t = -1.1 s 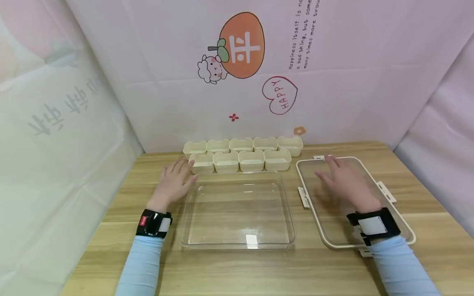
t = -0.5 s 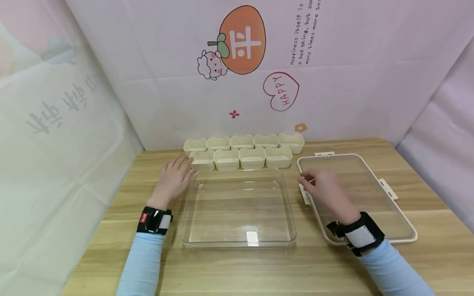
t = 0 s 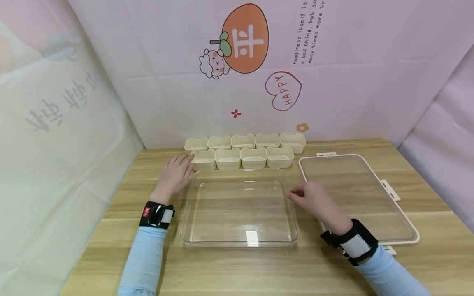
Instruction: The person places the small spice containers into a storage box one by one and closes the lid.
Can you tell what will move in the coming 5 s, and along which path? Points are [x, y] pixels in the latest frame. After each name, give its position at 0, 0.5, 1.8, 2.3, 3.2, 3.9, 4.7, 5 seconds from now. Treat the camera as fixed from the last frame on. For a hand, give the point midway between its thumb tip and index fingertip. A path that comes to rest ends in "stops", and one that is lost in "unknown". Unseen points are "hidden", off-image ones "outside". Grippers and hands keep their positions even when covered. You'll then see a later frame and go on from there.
small cream spice container: [203, 160] [203, 160] [204, 160] [204, 161] [200, 152] [201, 158] [210, 173] [215, 177]
left hand: [198, 160] [199, 158] [203, 164] [201, 164] [199, 160] [199, 165] [202, 180] [208, 182]

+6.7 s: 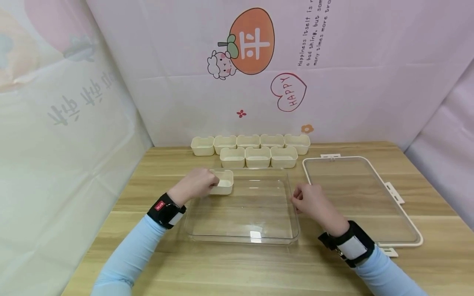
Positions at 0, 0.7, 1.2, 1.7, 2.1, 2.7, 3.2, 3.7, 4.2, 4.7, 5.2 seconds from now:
left hand: [215, 186] [209, 185] [208, 184] [208, 185] [210, 186] [216, 178] [220, 160] [227, 154] [229, 154] [230, 157] [228, 160]

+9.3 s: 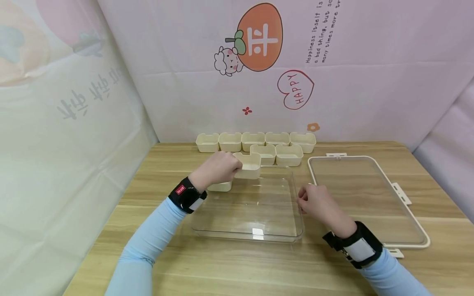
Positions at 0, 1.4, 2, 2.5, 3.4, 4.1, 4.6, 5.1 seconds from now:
small cream spice container: [247, 166] [253, 177] [250, 178] stops
left hand: [237, 169] [245, 179] [242, 181] [239, 182] [241, 181] stops

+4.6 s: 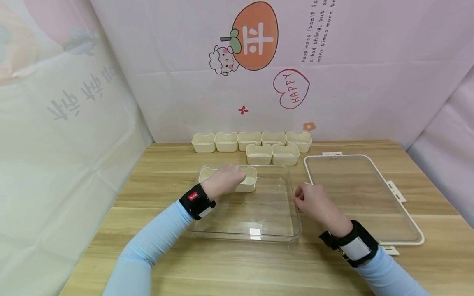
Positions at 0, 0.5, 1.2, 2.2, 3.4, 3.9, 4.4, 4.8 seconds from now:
left hand: [239, 181] [240, 181] [239, 183] [246, 159] [256, 148] [257, 153] [254, 152] [255, 156]

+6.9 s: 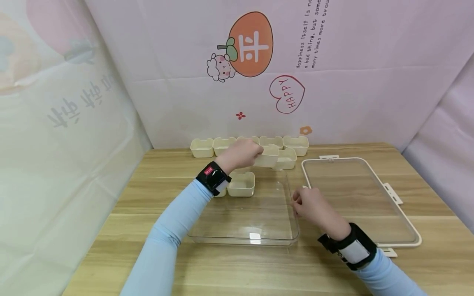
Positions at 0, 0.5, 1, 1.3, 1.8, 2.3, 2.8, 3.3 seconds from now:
small cream spice container: [267, 155] [272, 160] [274, 166] [275, 169] [276, 175] [276, 179] stops
left hand: [258, 155] [262, 160] [264, 166] [265, 169] [266, 175] [267, 180] [266, 183] [265, 184]

